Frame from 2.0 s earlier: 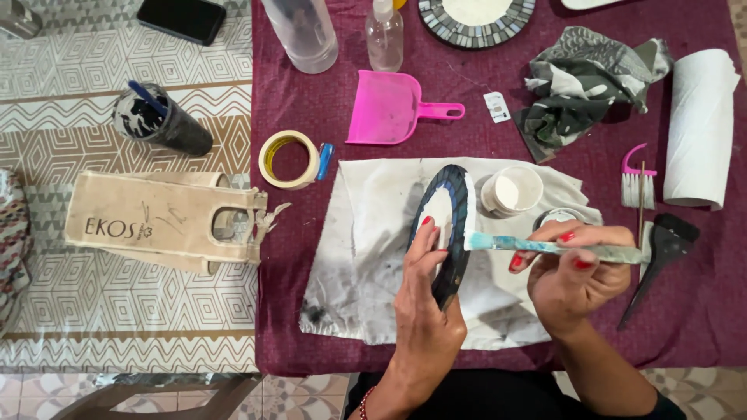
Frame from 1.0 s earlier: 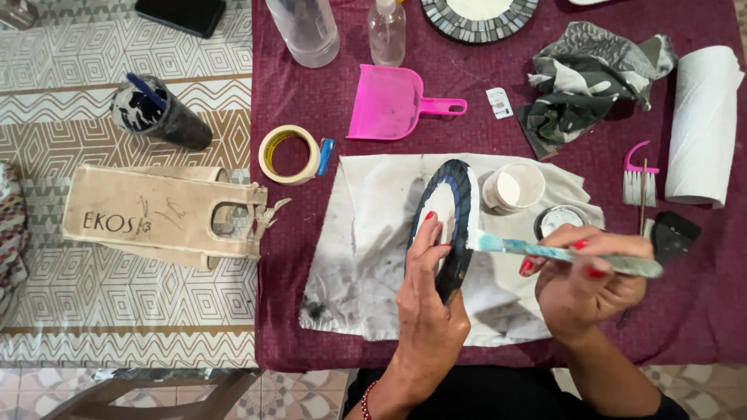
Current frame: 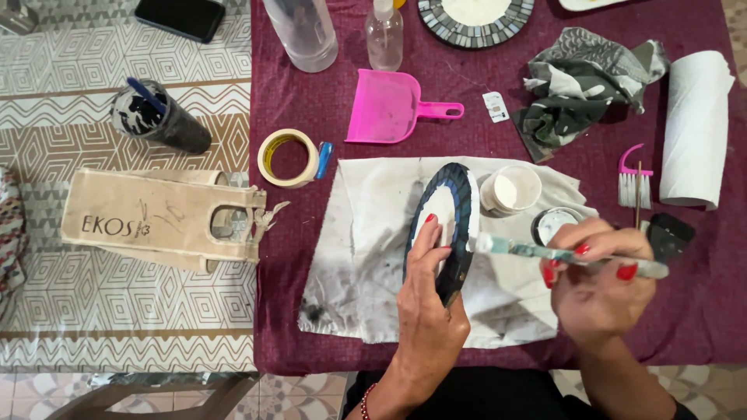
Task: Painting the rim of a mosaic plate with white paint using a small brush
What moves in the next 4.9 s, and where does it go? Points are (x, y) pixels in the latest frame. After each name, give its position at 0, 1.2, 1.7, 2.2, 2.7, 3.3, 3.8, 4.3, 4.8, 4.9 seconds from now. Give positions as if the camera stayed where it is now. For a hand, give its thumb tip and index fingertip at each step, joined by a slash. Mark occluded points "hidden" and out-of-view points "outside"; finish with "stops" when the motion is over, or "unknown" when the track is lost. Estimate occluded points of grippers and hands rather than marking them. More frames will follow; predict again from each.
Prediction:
small teal paintbrush: (572, 257) (560, 246) (564, 260) (547, 261) (555, 244) (552, 251) (553, 263) (564, 269) (564, 267) (561, 258)
right hand: (627, 269)/(587, 259) (601, 242)/(574, 245) (616, 268)/(583, 258) (578, 258)/(556, 257) (589, 240)/(563, 241) (589, 250)/(563, 247) (589, 268)/(563, 261) (621, 284)/(580, 268) (592, 292)/(575, 255) (578, 270)/(563, 255)

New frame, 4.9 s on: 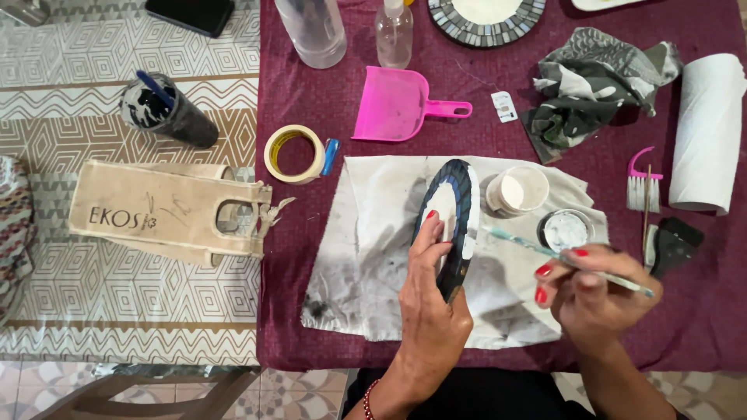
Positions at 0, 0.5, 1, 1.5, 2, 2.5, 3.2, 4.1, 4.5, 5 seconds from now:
small teal paintbrush: (567, 260) (553, 253) (557, 266) (574, 273) (562, 293) (549, 292) (547, 305) (558, 298) (550, 298) (541, 303)
right hand: (584, 273)/(570, 258) (600, 264)/(569, 255) (598, 261)/(575, 269) (632, 273)/(589, 272) (613, 298)/(582, 296) (598, 300)/(565, 291) (590, 318)/(564, 306) (615, 330)/(577, 302) (593, 328)/(567, 298) (578, 324)/(555, 310)

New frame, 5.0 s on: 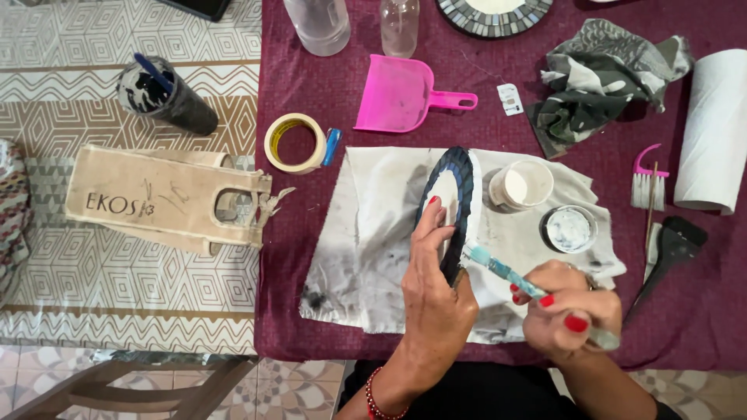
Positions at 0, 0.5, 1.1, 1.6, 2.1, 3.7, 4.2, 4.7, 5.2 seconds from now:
round blue mosaic plate: (447, 218) (443, 217) (408, 204) (405, 229) (434, 222) (425, 233) stops
small teal paintbrush: (542, 296) (579, 217) (568, 193) (558, 189) (603, 199) (553, 290) (570, 289) (561, 273) (581, 270)
left hand: (450, 272)/(452, 232) (432, 280)/(427, 246) (400, 244)/(376, 232) (387, 272)/(348, 261) (430, 257)/(409, 249) (409, 276)/(429, 265) (410, 280)/(429, 265) stops
right hand: (578, 319)/(555, 304) (594, 234)/(589, 221) (571, 196)/(572, 189) (563, 189)/(561, 186) (630, 199)/(623, 201) (559, 302)/(528, 295) (544, 271)/(630, 343) (608, 297)/(605, 277) (578, 259)/(658, 305)

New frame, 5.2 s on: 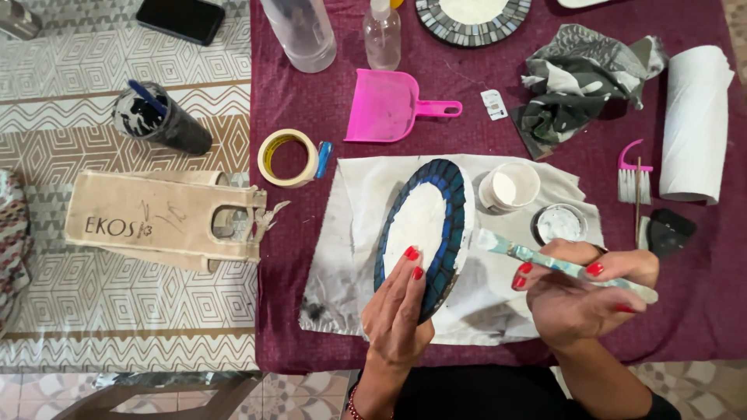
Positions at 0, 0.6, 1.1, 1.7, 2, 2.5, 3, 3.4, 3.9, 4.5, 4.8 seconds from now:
small teal paintbrush: (567, 268) (568, 269) (544, 281) (569, 279) (554, 273) (553, 285) (581, 226) (528, 201) (579, 196) (618, 266) (558, 292)
left hand: (405, 290)/(423, 273) (405, 290)/(422, 272) (402, 288)/(423, 270) (409, 287)/(424, 270) (404, 292)/(425, 271) (404, 283)/(423, 268) (412, 278)/(415, 261) (414, 283)/(411, 266) (418, 279)/(416, 264) (417, 272)/(427, 257) (415, 272)/(422, 256)
right hand: (566, 258)/(640, 298) (625, 295)/(578, 278) (598, 299)/(538, 293) (571, 265)/(641, 307) (606, 291)/(563, 285) (542, 269)/(622, 319) (597, 246)/(594, 230) (526, 206)/(521, 194) (607, 191)/(596, 194) (668, 280)/(630, 273) (601, 300)/(581, 295)

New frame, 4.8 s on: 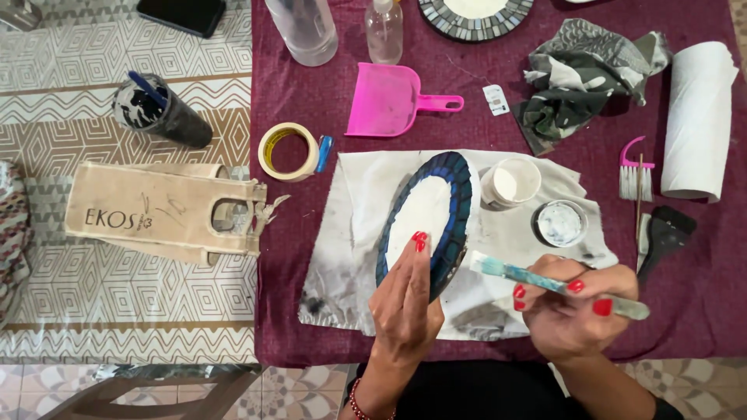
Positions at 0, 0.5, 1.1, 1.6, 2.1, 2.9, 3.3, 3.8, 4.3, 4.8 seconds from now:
small teal paintbrush: (560, 287) (556, 283) (551, 276) (554, 270) (560, 278) (556, 258) (563, 247) (576, 244) (563, 292) (544, 283)
left hand: (417, 265)/(424, 249) (406, 272)/(423, 252) (406, 278)/(427, 256) (408, 275)/(430, 255) (411, 281)/(431, 257) (417, 280)/(431, 260) (419, 274)/(431, 259) (415, 278)/(432, 260) (416, 268)/(428, 249) (411, 274)/(431, 248)
right hand: (603, 296)/(582, 291) (577, 280)/(552, 290) (583, 284)/(567, 279) (579, 271)/(569, 273) (595, 285)/(575, 278) (582, 259)/(577, 260) (578, 248)/(575, 247) (588, 245)/(586, 244) (586, 285)/(578, 291) (557, 291)/(533, 302)

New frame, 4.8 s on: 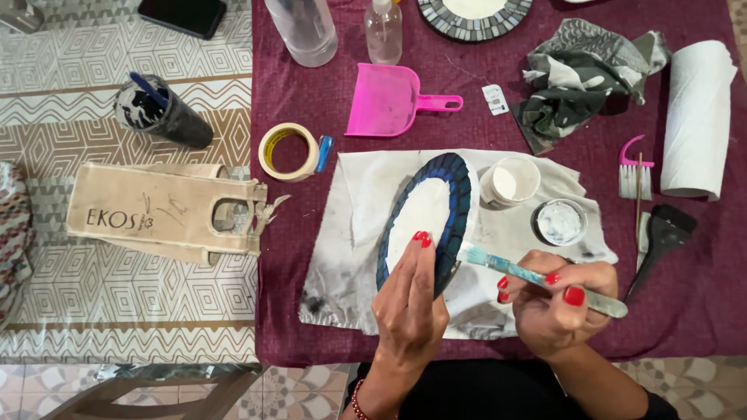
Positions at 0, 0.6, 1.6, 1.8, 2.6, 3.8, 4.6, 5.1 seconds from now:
round blue mosaic plate: (425, 230) (424, 229) (423, 231) (426, 230) (420, 230) (410, 234) (435, 254) (446, 245)
small teal paintbrush: (544, 281) (559, 286) (557, 266) (554, 265) (540, 284) (575, 207) (543, 160) (562, 171)
left hand: (411, 272)/(432, 247) (414, 264)/(433, 247) (411, 268)/(433, 249) (415, 270)/(435, 250) (405, 266)/(428, 241) (361, 259)/(340, 235) (396, 288)/(350, 242) (389, 305)/(352, 227)
right hand: (557, 289)/(533, 300) (576, 291)/(574, 286) (578, 269)/(571, 266) (573, 260)/(572, 265) (555, 290)/(555, 284) (480, 272)/(543, 195) (477, 250)/(511, 156) (496, 249)/(543, 154)

